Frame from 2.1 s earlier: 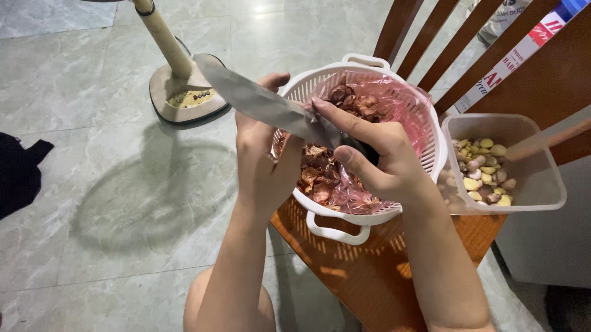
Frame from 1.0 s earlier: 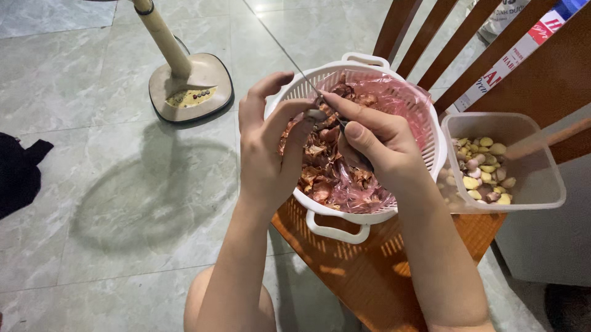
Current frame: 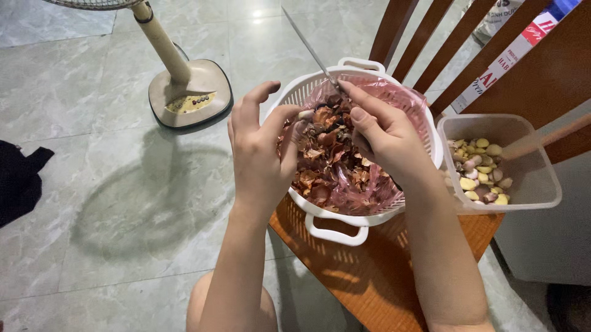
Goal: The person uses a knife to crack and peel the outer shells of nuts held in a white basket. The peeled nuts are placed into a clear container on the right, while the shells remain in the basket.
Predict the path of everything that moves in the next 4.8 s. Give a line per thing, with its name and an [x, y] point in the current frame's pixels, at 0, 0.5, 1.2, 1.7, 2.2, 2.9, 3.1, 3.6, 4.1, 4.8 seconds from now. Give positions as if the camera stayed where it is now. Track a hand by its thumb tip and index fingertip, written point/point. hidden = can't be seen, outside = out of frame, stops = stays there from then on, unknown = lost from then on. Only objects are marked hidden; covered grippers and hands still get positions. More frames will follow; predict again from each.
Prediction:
kitchen knife with black handle: [328, 76] [316, 104] [350, 99] [367, 97] [364, 92] [411, 77] [399, 95] [351, 145] [392, 117] [407, 94]
small pale peeled nut: [306, 113] [312, 128] hidden hidden hidden hidden hidden hidden hidden hidden
left hand: [300, 123]/[298, 110] [310, 137]/[306, 126] [355, 133]/[347, 82] [307, 150]/[305, 129] [316, 161]/[318, 143] [313, 146]/[306, 125] [313, 146]/[307, 125] [310, 145]/[302, 125] [310, 143]/[305, 124] [304, 176]/[304, 162]
right hand: [355, 113]/[342, 85] [331, 124]/[331, 95] [364, 121]/[362, 92] [376, 118]/[380, 87] [375, 113]/[380, 80] [423, 105]/[428, 75] [416, 119]/[416, 89] [371, 157]/[360, 140] [401, 135]/[401, 114] [425, 122]/[417, 91]

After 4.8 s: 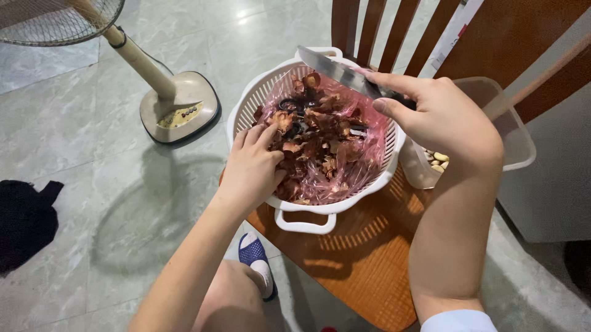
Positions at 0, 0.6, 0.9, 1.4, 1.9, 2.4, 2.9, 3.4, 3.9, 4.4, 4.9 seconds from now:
kitchen knife with black handle: [356, 80] [355, 83] [358, 83] [358, 93] [360, 87] [343, 95] [335, 101] [337, 101] [322, 90] [285, 88] [310, 87]
brown-shelled nut: hidden hidden hidden hidden hidden hidden hidden hidden [292, 131] [288, 121] [295, 119]
left hand: [281, 174]/[279, 160] [282, 163]/[286, 148] [321, 201]/[329, 198] [313, 190]/[309, 182] [321, 196]/[310, 177] [292, 184]/[294, 184] [295, 185]/[297, 183] [303, 169]/[302, 172] [279, 132]/[280, 127] [273, 123]/[281, 120] [283, 123]/[285, 122]
right hand: [377, 106]/[367, 76] [378, 108]/[368, 78] [380, 110]/[369, 78] [379, 116]/[373, 91] [380, 113]/[377, 85] [367, 119]/[363, 90] [358, 128]/[352, 97] [360, 127]/[354, 99] [345, 119]/[341, 74] [303, 127]/[301, 94] [305, 116]/[301, 118]

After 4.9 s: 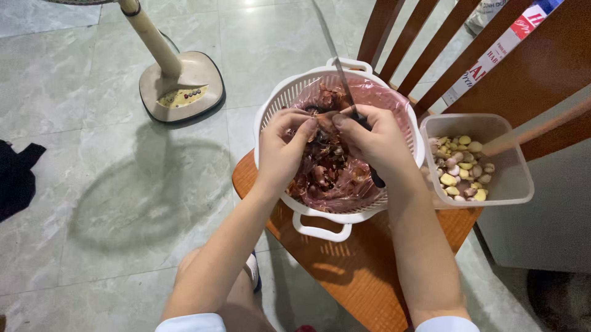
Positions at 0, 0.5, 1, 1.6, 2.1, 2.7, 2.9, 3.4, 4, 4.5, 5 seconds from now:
kitchen knife with black handle: [347, 92] [341, 85] [326, 93] [320, 97] [328, 91] [338, 89] [340, 89] [338, 80] [317, 103] [313, 94] [329, 93]
brown-shelled nut: [326, 122] [329, 121] [321, 125] [323, 134] [327, 137] [331, 136] [332, 135] [333, 126] [318, 129] [319, 130] [324, 127]
left hand: [314, 124]/[314, 122] [316, 133]/[322, 118] [309, 126]/[310, 116] [299, 129]/[306, 118] [307, 141]/[318, 128] [319, 145]/[319, 136] [320, 145]/[319, 140] [315, 135]/[314, 124] [314, 137]/[311, 125] [308, 128]/[311, 124] [319, 131]/[317, 124]
right hand: [338, 121]/[332, 121] [336, 121]/[338, 129] [333, 133]/[338, 134] [335, 142]/[331, 137] [339, 138]/[334, 138] [340, 132]/[334, 136] [340, 127]/[334, 133] [335, 132]/[330, 122] [326, 141]/[329, 135] [328, 142]/[323, 131] [330, 121]/[330, 137]

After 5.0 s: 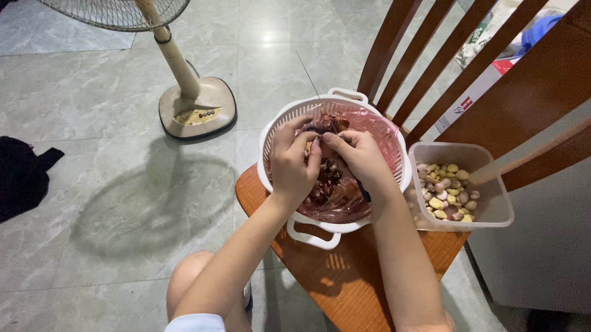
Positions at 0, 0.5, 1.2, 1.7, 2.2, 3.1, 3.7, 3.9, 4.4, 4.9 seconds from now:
kitchen knife with black handle: [326, 113] [319, 120] [311, 122] [329, 103] [332, 108] [314, 117] [325, 112] [320, 118] [315, 126] [299, 115]
brown-shelled nut: [320, 140] [314, 136] [291, 124] [322, 137] [320, 137] [314, 140] hidden hidden hidden hidden
left hand: [315, 142]/[314, 136] [308, 135]/[306, 129] [286, 128]/[285, 122] [306, 150]/[307, 143] [316, 151]/[313, 143] [312, 148]/[307, 141] [291, 142]/[291, 141] [290, 139]/[290, 140] [271, 144]/[271, 144] [267, 152]/[270, 150]
right hand: [326, 135]/[326, 150] [319, 147]/[321, 147] [314, 150]/[316, 144] [330, 138]/[324, 131] [324, 133]/[322, 133] [318, 150]/[325, 149] [328, 148]/[335, 149] [325, 150]/[334, 150] [323, 156]/[332, 152] [301, 141]/[315, 142]

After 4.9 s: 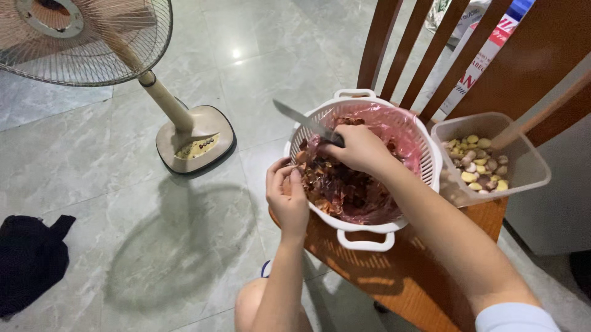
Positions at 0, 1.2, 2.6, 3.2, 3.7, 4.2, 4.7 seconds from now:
kitchen knife with black handle: [315, 126] [324, 123] [338, 130] [340, 117] [314, 147] [315, 156] [322, 153]
left hand: [295, 171]/[298, 169] [291, 170]/[296, 169] [298, 166]/[301, 165] [298, 166]/[301, 165] [298, 170]/[305, 168] stops
right hand: [324, 151]/[337, 149] [344, 152]/[341, 142] [347, 154]/[349, 145] [344, 134]/[343, 124] [332, 171]/[315, 150] [337, 172]/[320, 155] [340, 167]/[323, 155]

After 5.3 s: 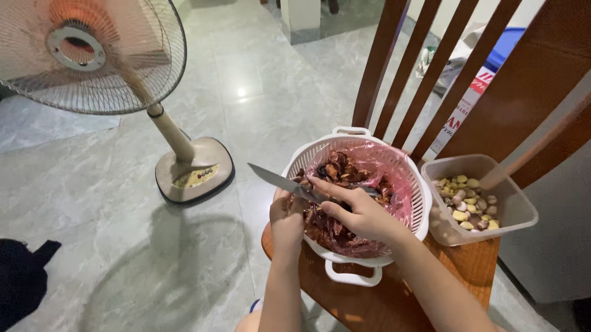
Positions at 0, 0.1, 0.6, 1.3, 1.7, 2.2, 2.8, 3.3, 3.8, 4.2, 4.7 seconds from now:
kitchen knife with black handle: [303, 192] [305, 192] [308, 200] [306, 193] [304, 193] [300, 188] [310, 201] [310, 183] [302, 182] [297, 192] [297, 193]
left hand: [302, 192]/[304, 181] [300, 196]/[301, 178] [299, 187]/[299, 175] [303, 177]/[304, 163] [302, 175]/[304, 162] [305, 180]/[304, 159] [305, 179]/[310, 164] [300, 179]/[310, 166] [298, 180]/[309, 165] [302, 176]/[314, 166] [301, 180]/[308, 163]
right hand: [322, 205]/[309, 177] [326, 207]/[312, 177] [325, 211]/[310, 177] [328, 207]/[313, 175] [326, 207]/[312, 177] [326, 207]/[313, 171] [330, 213]/[325, 164] [334, 216]/[333, 159] [332, 203]/[330, 158] [331, 209]/[319, 172] [329, 211]/[312, 177]

